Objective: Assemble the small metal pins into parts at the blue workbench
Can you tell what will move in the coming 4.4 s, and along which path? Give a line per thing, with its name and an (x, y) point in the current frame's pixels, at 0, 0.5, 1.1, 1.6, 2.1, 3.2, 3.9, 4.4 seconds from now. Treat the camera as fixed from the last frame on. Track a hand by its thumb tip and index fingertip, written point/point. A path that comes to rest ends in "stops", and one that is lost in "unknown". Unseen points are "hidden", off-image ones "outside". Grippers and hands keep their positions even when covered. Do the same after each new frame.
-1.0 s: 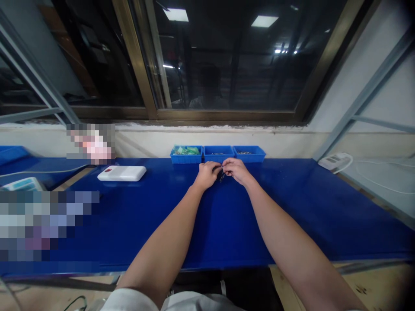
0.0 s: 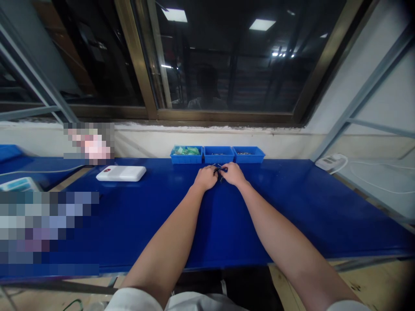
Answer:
small metal pin: hidden (221, 168) (222, 165) (225, 164) (240, 154) hidden hidden hidden
left hand: (216, 172)/(218, 170) (216, 172)/(220, 170) (219, 168)/(222, 165) (217, 165)/(218, 163) (214, 167)/(211, 161) (222, 169)/(220, 163) (219, 169)/(222, 169) (209, 168)/(213, 162)
right hand: (221, 171)/(221, 170) (222, 171)/(221, 167) (222, 162)/(223, 159) (229, 159)/(228, 163) (243, 155)/(242, 151) (228, 170)/(228, 171) (224, 163)/(223, 166) unknown

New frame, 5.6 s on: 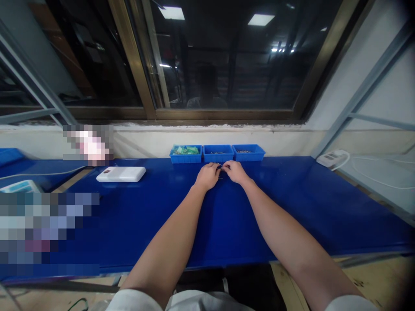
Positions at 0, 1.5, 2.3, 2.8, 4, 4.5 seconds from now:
right hand: (223, 168)/(221, 169) (225, 157)/(226, 148) (221, 170)/(219, 171) (221, 165)/(221, 165) (221, 171)/(220, 172) (221, 163)/(221, 165)

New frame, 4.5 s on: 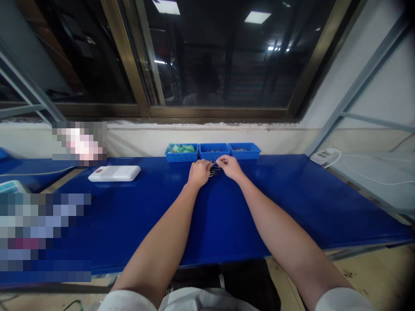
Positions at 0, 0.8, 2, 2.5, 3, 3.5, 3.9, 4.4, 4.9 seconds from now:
right hand: (216, 161)/(217, 164) (231, 156)/(233, 147) (216, 164)/(215, 164) (229, 154)/(228, 154) (225, 160)/(224, 153) (214, 169)/(213, 170) (213, 165)/(216, 162) (215, 161)/(216, 164) (218, 156)/(219, 149)

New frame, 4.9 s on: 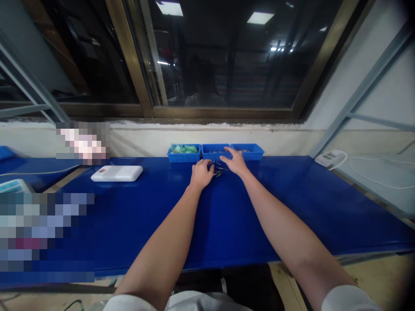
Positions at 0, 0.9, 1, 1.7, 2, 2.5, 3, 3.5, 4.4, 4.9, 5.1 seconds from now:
small metal pin: hidden hidden hidden hidden hidden hidden hidden (217, 166) (216, 163) (231, 153) (232, 153)
right hand: (222, 157)/(222, 149) (214, 173)/(214, 172) (216, 171)/(215, 170) (216, 165)/(220, 165) (221, 160)/(222, 165) (230, 159)/(235, 150) (214, 174)/(216, 170) (217, 171)/(215, 166) (218, 162)/(220, 167) (231, 154)/(230, 153) (232, 155)/(231, 152)

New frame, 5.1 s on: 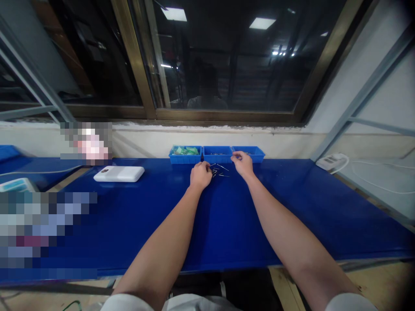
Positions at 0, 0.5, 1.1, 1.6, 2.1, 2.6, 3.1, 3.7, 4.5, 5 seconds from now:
small metal pin: hidden hidden hidden hidden (220, 170) (218, 165) (219, 165) (230, 154) hidden hidden
left hand: (207, 169)/(211, 166) (210, 172)/(211, 169) (212, 173)/(212, 170) (212, 173)/(212, 170) (212, 172)/(212, 169) (218, 168)/(220, 167) (214, 165)/(216, 167) (210, 167)/(212, 164) (217, 175)/(214, 171) (214, 173)/(216, 173)
right hand: (233, 157)/(232, 154) (231, 161)/(234, 150) (221, 170)/(222, 166) (222, 170)/(222, 173) (222, 170)/(221, 172) (218, 164)/(220, 166) (223, 158)/(222, 165) (232, 152)/(231, 158) (230, 159)/(231, 152) (218, 174)/(216, 174)

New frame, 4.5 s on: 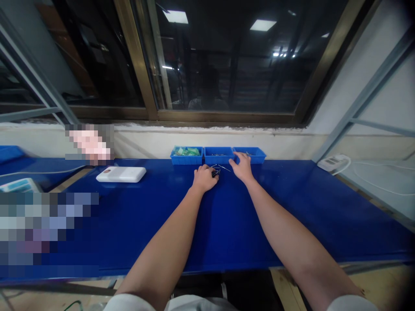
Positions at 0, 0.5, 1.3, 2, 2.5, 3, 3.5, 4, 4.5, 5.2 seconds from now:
small metal pin: hidden hidden (218, 168) (219, 166) (219, 164) (238, 152) hidden hidden hidden hidden
left hand: (218, 176)/(216, 172) (215, 174)/(217, 174) (215, 170)/(217, 171) (216, 170)/(218, 169) (215, 168)/(216, 165) (209, 173)/(210, 170) (210, 174)/(212, 172) (211, 174)/(213, 173) (211, 174)/(214, 172) (215, 173)/(216, 169)
right hand: (231, 160)/(232, 153) (219, 175)/(217, 175) (220, 170)/(219, 170) (220, 168)/(220, 170) (224, 164)/(224, 164) (238, 160)/(241, 152) (235, 162)/(238, 154) (218, 174)/(218, 170) (223, 172)/(221, 174) (220, 169)/(219, 170)

